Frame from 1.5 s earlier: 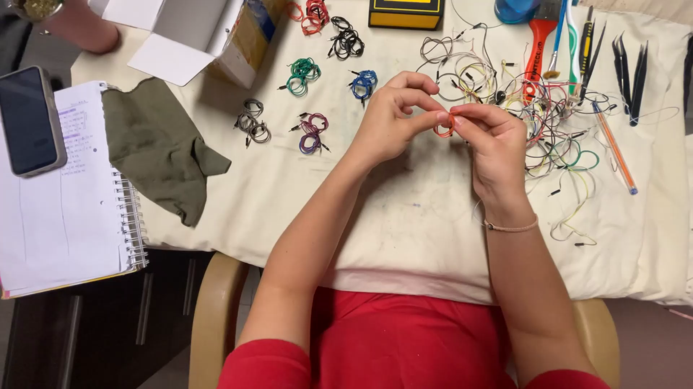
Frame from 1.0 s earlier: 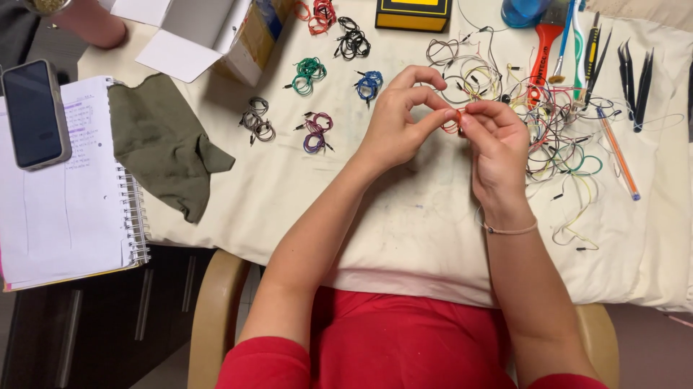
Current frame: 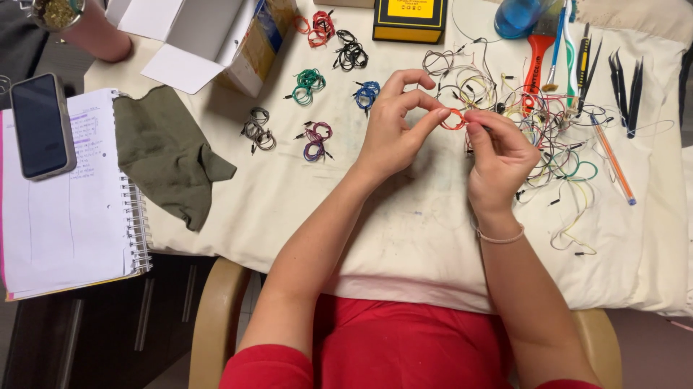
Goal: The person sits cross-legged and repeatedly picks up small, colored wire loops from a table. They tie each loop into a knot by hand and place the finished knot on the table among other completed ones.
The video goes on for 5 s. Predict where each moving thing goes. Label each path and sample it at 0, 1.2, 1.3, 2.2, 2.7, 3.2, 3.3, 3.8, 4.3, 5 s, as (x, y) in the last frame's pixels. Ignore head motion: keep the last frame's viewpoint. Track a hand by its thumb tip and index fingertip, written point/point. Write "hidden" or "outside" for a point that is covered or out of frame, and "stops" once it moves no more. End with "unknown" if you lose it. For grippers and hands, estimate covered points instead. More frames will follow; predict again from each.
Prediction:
red-orange jumper wire: (453, 119) (458, 118) (456, 116) (324, 25) (323, 17) hidden hidden hidden hidden hidden
yellow jumper wire: (576, 217) (576, 217) (576, 217) (576, 217) (576, 217) (569, 216) (573, 220) (563, 134) (559, 144) (441, 93)
left hand: (448, 110)/(444, 113) (448, 116)/(442, 120) (444, 112)/(441, 117) (318, 19)/(320, 25) (321, 14)/(303, 5) (545, 203)/(576, 186) (555, 197)/(590, 176) (590, 124)/(600, 116) (610, 113)/(615, 133) (477, 22)/(477, 60)
right hand: (467, 120)/(471, 117) (462, 131)/(477, 111) (457, 126)/(475, 108) (446, 127)/(437, 120) (506, 177)/(512, 157) (588, 195)/(588, 192) (589, 194)/(588, 191) (618, 183)/(607, 184) (606, 157)/(664, 115) (582, 158)/(622, 103)

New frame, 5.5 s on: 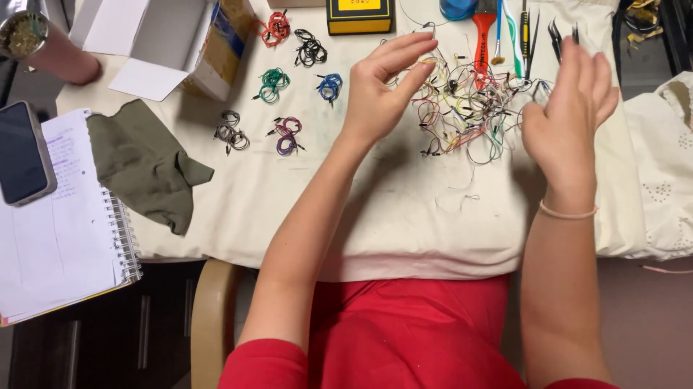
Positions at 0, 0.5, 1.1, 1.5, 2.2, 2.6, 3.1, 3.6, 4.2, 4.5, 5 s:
yellow jumper wire: (417, 67) (467, 119) (461, 163) (388, 176) (395, 198) (428, 232) (416, 224) (424, 232) (426, 221) (422, 207) (421, 199)
left hand: (429, 64)/(437, 45) (445, 142)/(449, 109) (428, 209)/(430, 220) (372, 176)/(385, 159) (401, 208)/(411, 192) (420, 243)/(437, 249) (409, 231)/(421, 239) (422, 249)/(432, 247) (420, 213)/(423, 196) (413, 208)/(418, 201) (414, 197)/(415, 190)
right hand: (540, 112)/(567, 43) (467, 114)/(463, 105) (536, 105)/(535, 98) (423, 212)/(417, 196) (404, 232)/(393, 223) (443, 211)/(438, 214) (433, 218)/(426, 216) (430, 228)/(424, 220) (432, 208)/(431, 204) (432, 198)/(424, 189) (420, 192)/(422, 184)

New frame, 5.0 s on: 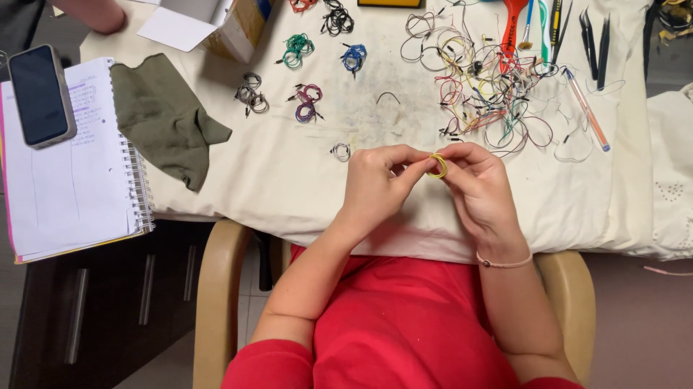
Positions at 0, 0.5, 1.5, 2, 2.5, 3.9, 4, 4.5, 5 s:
yellow jumper wire: (437, 166) (439, 165) (436, 167) (437, 172) (422, 166) (422, 162) (425, 162) (423, 150) (412, 148)
left hand: (432, 161)/(434, 154) (428, 164)/(436, 159) (428, 166)/(431, 161) (426, 176)/(430, 169) (418, 175)/(422, 171) (414, 162)/(414, 150) (415, 164)/(421, 160) (418, 160)/(420, 157) (413, 153)/(416, 150)
right hand: (436, 161)/(439, 153) (442, 172)/(448, 148) (438, 169)/(437, 154) (440, 172)/(456, 159) (414, 179)/(425, 162) (426, 165)/(445, 149) (429, 163)/(446, 150) (423, 151)/(434, 148) (408, 160)/(416, 145)

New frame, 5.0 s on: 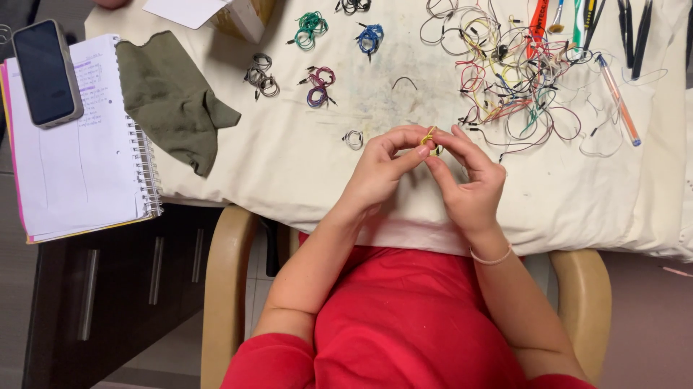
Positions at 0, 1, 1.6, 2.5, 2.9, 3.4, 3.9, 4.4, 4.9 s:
yellow jumper wire: (430, 142) (435, 151) (436, 151) (433, 124) (425, 62) outside outside stops
left hand: (430, 147)/(434, 143) (432, 153)/(422, 131) (430, 149)/(432, 130) (428, 128)/(431, 128) (419, 49)/(420, 49) outside (421, 44)/(418, 47) outside outside
right hand: (426, 155)/(435, 139) (446, 142)/(444, 137) (450, 139)/(448, 143) (432, 130)/(438, 126) (446, 91)/(447, 87) (438, 72)/(434, 73) (448, 67)/(444, 64) (443, 72)/(460, 44) (473, 51)/(482, 25)

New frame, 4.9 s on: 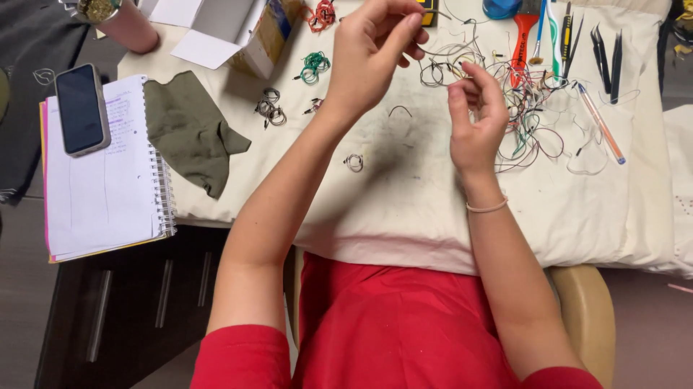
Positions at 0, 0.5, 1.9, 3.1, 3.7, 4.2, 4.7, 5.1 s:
gray-brown jumper wire: (439, 32) (459, 99) (434, 170) (438, 202) (432, 200) (434, 191) (429, 195) (360, 161)
left hand: (415, 18)/(421, 16) (437, 121)/(433, 128) (406, 147)/(423, 142) (437, 217)/(443, 220) (431, 193)/(434, 190) (428, 193)/(431, 190) (423, 191)/(426, 189) (360, 157)/(359, 152)
right hand: (457, 87)/(464, 66) (490, 82)/(481, 85) (443, 174)/(443, 177) (439, 201)/(441, 193) (440, 183)/(473, 165) (441, 189)/(434, 187) (432, 189)/(439, 188) (423, 176)/(415, 160)

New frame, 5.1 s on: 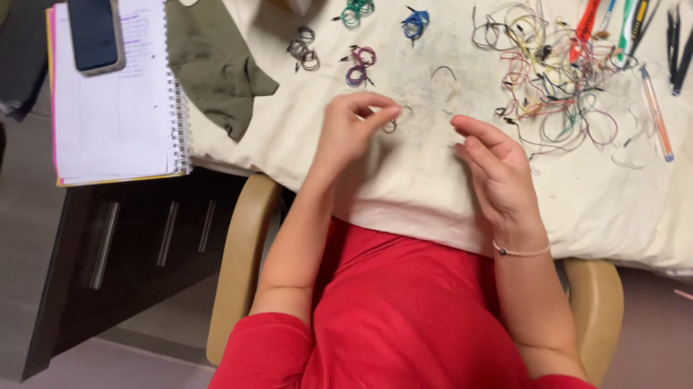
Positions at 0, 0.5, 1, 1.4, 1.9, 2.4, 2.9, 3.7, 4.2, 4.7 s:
gray-brown jumper wire: (398, 115) (306, 52) (302, 38) hidden hidden hidden hidden hidden hidden hidden
dark brown jumper wire: hidden hidden (498, 33) (480, 32) (515, 57) (535, 94) (527, 105) (509, 154) (482, 126) (498, 151)
left hand: (398, 110)/(397, 105) (303, 47)/(303, 47) (321, 24)/(310, 24) (449, 32)/(441, 17) (511, 66)/(502, 78) (519, 113)/(516, 111) (485, 123)/(481, 132) (504, 134)/(514, 130) (485, 110)/(499, 108) (494, 163)/(504, 173)
right hand: (466, 138)/(458, 121) (475, 146)/(466, 141) (494, 37)/(515, 24) (476, 20)/(506, 14) (525, 40)/(521, 38) (574, 85)/(565, 88) (604, 93)/(602, 95) (531, 181)/(524, 178) (481, 163)/(472, 151) (502, 143)/(495, 140)

